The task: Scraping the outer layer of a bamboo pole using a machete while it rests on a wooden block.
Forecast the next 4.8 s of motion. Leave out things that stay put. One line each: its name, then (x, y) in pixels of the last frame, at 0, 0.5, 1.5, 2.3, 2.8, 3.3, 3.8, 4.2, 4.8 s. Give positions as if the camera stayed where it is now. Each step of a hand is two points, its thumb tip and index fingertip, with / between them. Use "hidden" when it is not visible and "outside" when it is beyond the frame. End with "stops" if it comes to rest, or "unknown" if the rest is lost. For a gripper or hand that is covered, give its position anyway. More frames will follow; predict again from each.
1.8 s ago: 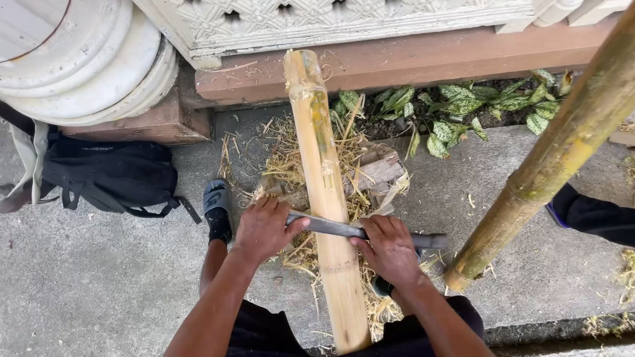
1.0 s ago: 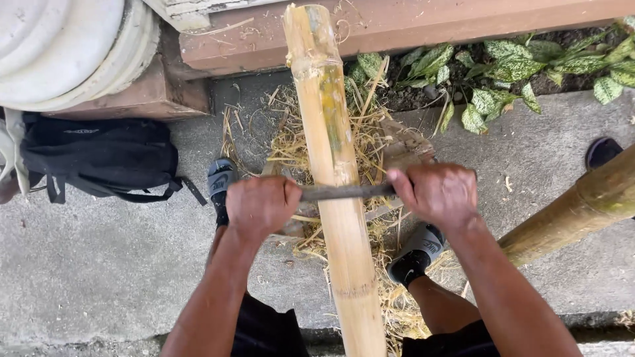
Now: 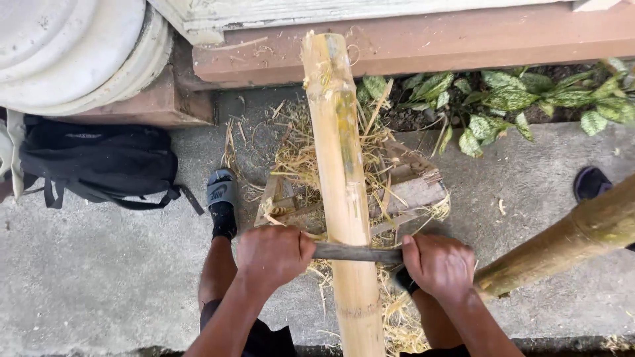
machete: (357, 254) (344, 92) (337, 88) (348, 218) (337, 125) (359, 263) (341, 97) (354, 175) (361, 259)
left hand: (302, 232)/(285, 254) (285, 72)/(271, 92) (279, 64)/(262, 89) (295, 202)/(278, 222) (282, 107)/(268, 126) (314, 243)/(293, 256) (290, 72)/(266, 95) (306, 152)/(283, 172) (309, 235)/(290, 255)
right hand: (407, 232)/(419, 253) (396, 68)/(414, 92) (393, 62)/(405, 77) (404, 197)/(414, 213) (392, 106)/(402, 118) (412, 256)/(416, 272) (396, 85)/(409, 98) (401, 166)/(417, 170) (413, 243)/(423, 259)

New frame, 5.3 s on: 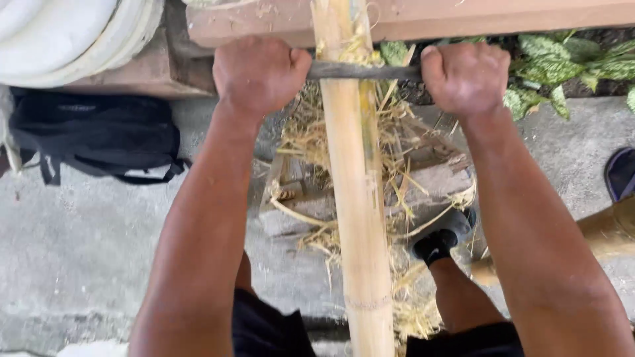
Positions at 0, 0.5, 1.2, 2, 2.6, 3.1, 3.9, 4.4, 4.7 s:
machete: (363, 71) (379, 283) (356, 68) (375, 214) (362, 95) (374, 306) (359, 94) (383, 319) (382, 316)
left hand: (293, 51)/(273, 76) (319, 255)/(306, 272) (283, 49)/(268, 70) (326, 182)/(293, 207) (302, 66)/(280, 86) (322, 280)/(303, 294) (295, 64)/(271, 82) (336, 294)/(317, 307) (332, 295)/(314, 309)
right hand: (440, 38)/(448, 67) (441, 268)/(451, 290) (429, 37)/(442, 68) (436, 208)/(442, 218) (440, 80)/(443, 92) (431, 296)/(440, 312) (435, 68)/(441, 89) (435, 307)/(440, 320) (437, 305)/(439, 313)

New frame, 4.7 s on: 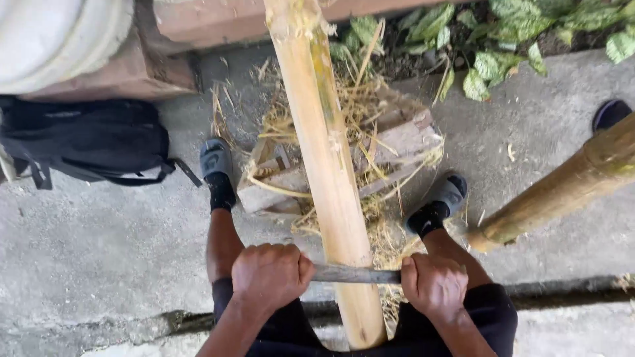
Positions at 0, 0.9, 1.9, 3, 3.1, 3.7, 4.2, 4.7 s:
machete: (354, 275) (302, 41) outside (319, 135) (322, 143) (319, 91) (326, 151) (302, 82)
left hand: (303, 258)/(287, 274) (234, 12)/(220, 36) outside (252, 121)/(248, 141) (257, 133)/(252, 156) (254, 80)/(248, 106) (265, 141)/(259, 166) (237, 69)/(236, 86)
right hand: (408, 260)/(412, 269) (371, 19)/(379, 33) outside (377, 98)/(394, 124) (380, 102)/(395, 123) (378, 52)/(395, 73) (380, 116)/(398, 130) (364, 53)/(374, 65)

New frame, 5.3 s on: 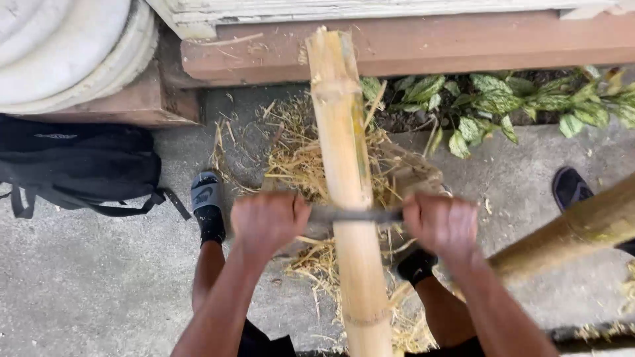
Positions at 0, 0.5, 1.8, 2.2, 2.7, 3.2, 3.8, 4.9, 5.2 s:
machete: (355, 215) (349, 145) (343, 123) (346, 178) (377, 328) (350, 141) (367, 248) (352, 164) (375, 311)
left hand: (299, 195)/(282, 219) (293, 129)/(280, 145) (285, 103)/(269, 125) (291, 160)/(274, 184) (325, 307)/(308, 316) (297, 115)/(270, 145) (319, 231)/(295, 244) (295, 146)/(282, 160) (321, 289)/(304, 302)
right hand: (410, 194)/(423, 205) (405, 127)/(414, 136) (404, 101)/(413, 113) (394, 160)/(415, 178) (429, 315)/(435, 328) (401, 125)/(417, 137) (426, 235)/(426, 231) (405, 141)/(417, 151) (425, 296)/(435, 305)

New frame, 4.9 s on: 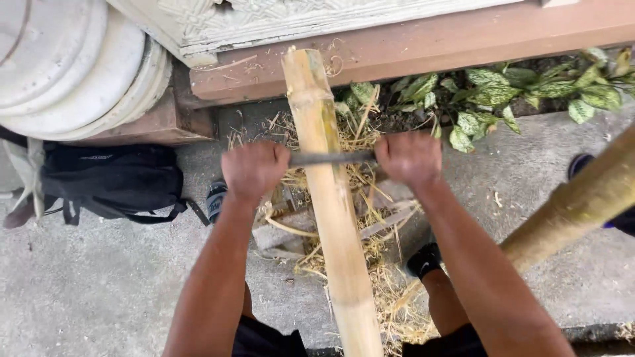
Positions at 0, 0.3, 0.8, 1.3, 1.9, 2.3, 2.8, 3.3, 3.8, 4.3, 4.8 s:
machete: (332, 158) (362, 293) (349, 232) (316, 103) (345, 206) (329, 121) (364, 319) (344, 207) (327, 123) (371, 296) (411, 230)
pale scraped bamboo pole: (330, 200) (330, 200) (330, 200) (330, 200) (330, 200) (330, 200) (330, 200) (330, 200) (330, 200) (330, 200) (337, 218)
left hand: (279, 144)/(271, 158) (310, 273)/(297, 286) (297, 219)/(280, 241) (262, 111)/(251, 126) (290, 193)/(278, 214) (277, 107)/(268, 125) (312, 301)/(302, 308) (303, 188)/(280, 211) (285, 88)/(268, 102) (327, 273)/(307, 286) (376, 294)/(333, 272)
right hand: (381, 134)/(393, 142) (409, 277)/(419, 286) (399, 222)/(405, 225) (368, 97)/(378, 116) (394, 180)/(405, 202) (383, 95)/(391, 108) (412, 307)/(420, 320) (394, 195)/(404, 207) (388, 110)/(389, 118) (422, 286)/(426, 289) (449, 282)/(440, 283)

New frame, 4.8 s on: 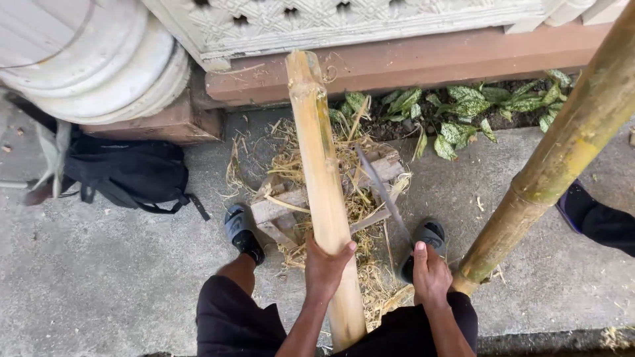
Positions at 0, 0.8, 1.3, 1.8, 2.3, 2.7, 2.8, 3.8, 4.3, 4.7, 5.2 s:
machete: (390, 203) (438, 212) (435, 198) (420, 196) (346, 230) (328, 210) (328, 198) (326, 199) (309, 105) (309, 105) (313, 148)
left hand: (354, 246)/(318, 234) (328, 251)/(337, 240) (338, 248)/(332, 227) (351, 229)/(324, 216) (308, 217)/(314, 191) (292, 210)/(274, 203) (286, 196)/(272, 195) (285, 200)/(272, 197) (271, 112)/(261, 106) (272, 108)/(261, 114) (280, 149)/(264, 153)
right hand: (421, 245)/(416, 252) (441, 244)/(427, 266) (441, 241)/(432, 258) (430, 234)/(430, 245) (373, 241)/(388, 241) (351, 216)/(379, 224) (350, 206)/(376, 211) (349, 201)/(377, 210) (341, 109)/(370, 108) (337, 117)/(364, 110) (338, 145)/(365, 155)

